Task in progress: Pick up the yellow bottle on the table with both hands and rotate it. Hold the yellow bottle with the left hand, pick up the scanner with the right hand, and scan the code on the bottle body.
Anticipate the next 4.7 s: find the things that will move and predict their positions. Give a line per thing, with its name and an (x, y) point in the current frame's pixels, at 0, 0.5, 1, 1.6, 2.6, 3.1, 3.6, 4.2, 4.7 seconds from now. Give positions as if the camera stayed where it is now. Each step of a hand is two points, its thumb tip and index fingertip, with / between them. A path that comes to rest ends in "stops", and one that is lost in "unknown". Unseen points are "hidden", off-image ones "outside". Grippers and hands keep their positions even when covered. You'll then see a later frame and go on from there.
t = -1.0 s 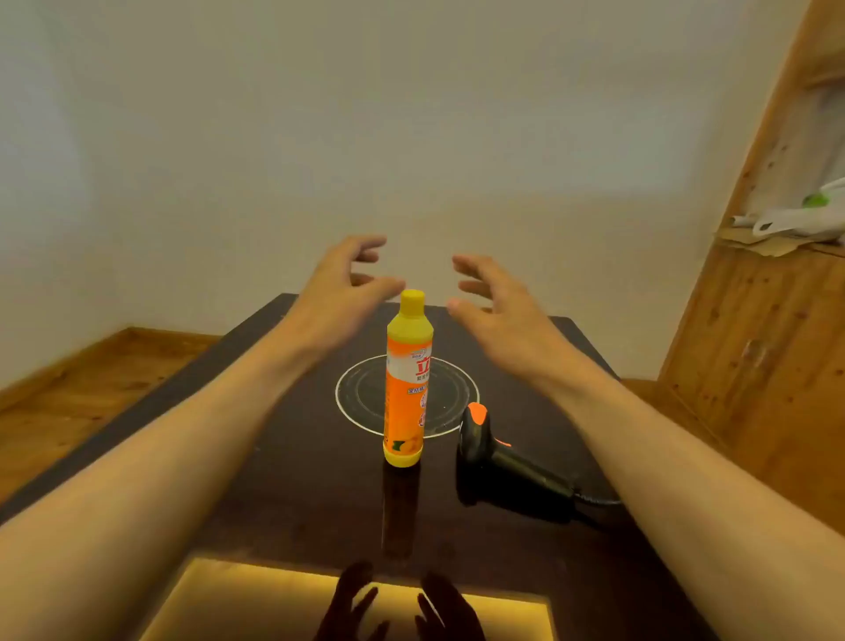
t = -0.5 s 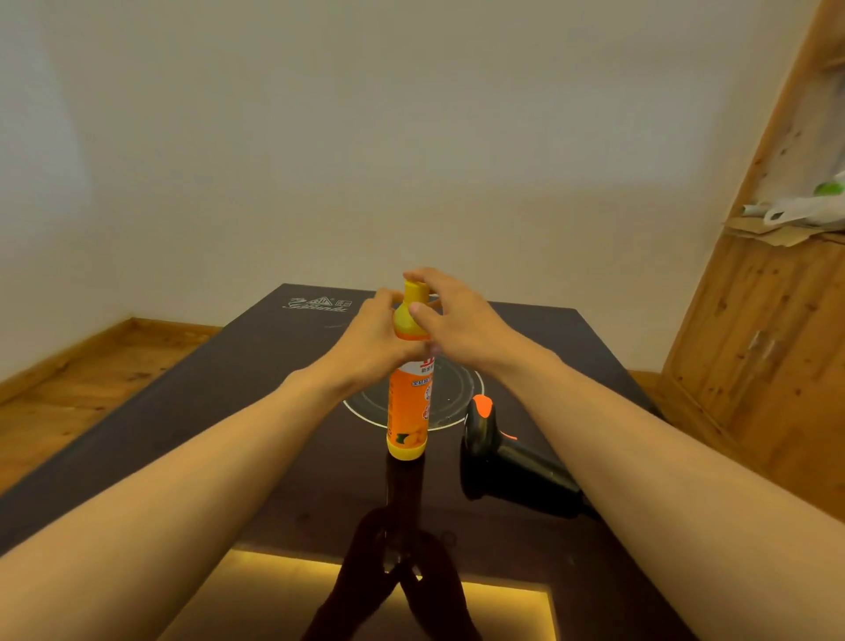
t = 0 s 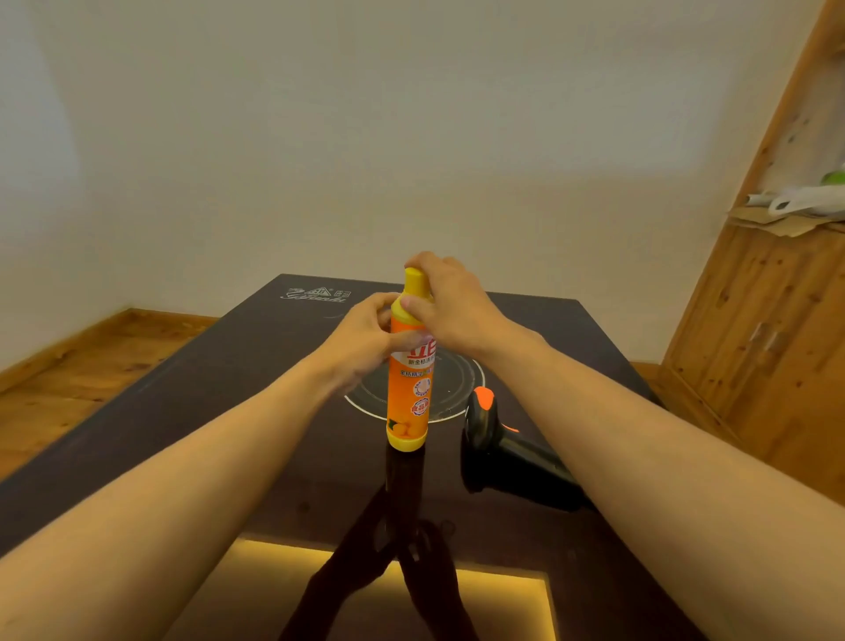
black and orange barcode scanner: (508, 460) (508, 460) (508, 460) (508, 460) (508, 460) (511, 458) (510, 435) (481, 441) (480, 442)
left hand: (430, 340)/(417, 304) (432, 351)/(416, 322) (434, 361)/(413, 330) (431, 365)/(409, 330) (448, 332)/(420, 304) (444, 329)/(421, 309) stops
right hand: (403, 294)/(406, 260) (396, 317)/(415, 289) (387, 322)/(415, 296) (396, 333)/(423, 305) (476, 381)/(480, 342) (496, 463)/(503, 439) (499, 455)/(504, 431) (475, 459)/(464, 430) (472, 458)/(462, 430)

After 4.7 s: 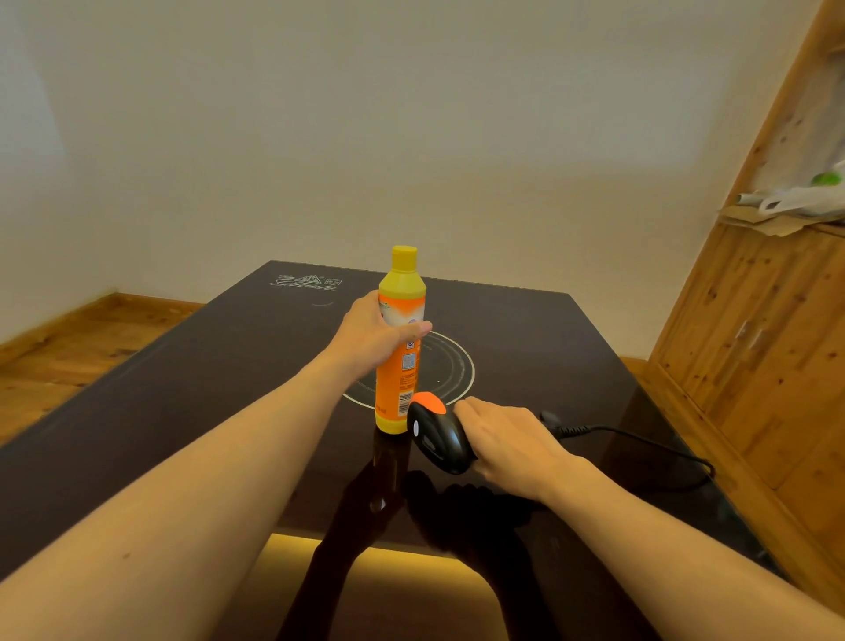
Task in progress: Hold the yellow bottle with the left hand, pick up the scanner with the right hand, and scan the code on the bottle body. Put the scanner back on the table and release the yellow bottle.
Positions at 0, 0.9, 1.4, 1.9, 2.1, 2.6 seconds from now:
black and orange barcode scanner: (467, 432) (468, 433) (481, 433) (483, 446) stops
left hand: (429, 321)/(407, 296) (429, 326)/(406, 300) (432, 336)/(408, 309) (430, 340)/(413, 314) (429, 341)/(413, 316) (428, 365)/(401, 328)
right hand: (459, 449)/(450, 420) (457, 455)/(448, 418) (468, 447)/(469, 404) (459, 453)/(469, 393) (457, 452)/(470, 395) (458, 457)/(481, 385)

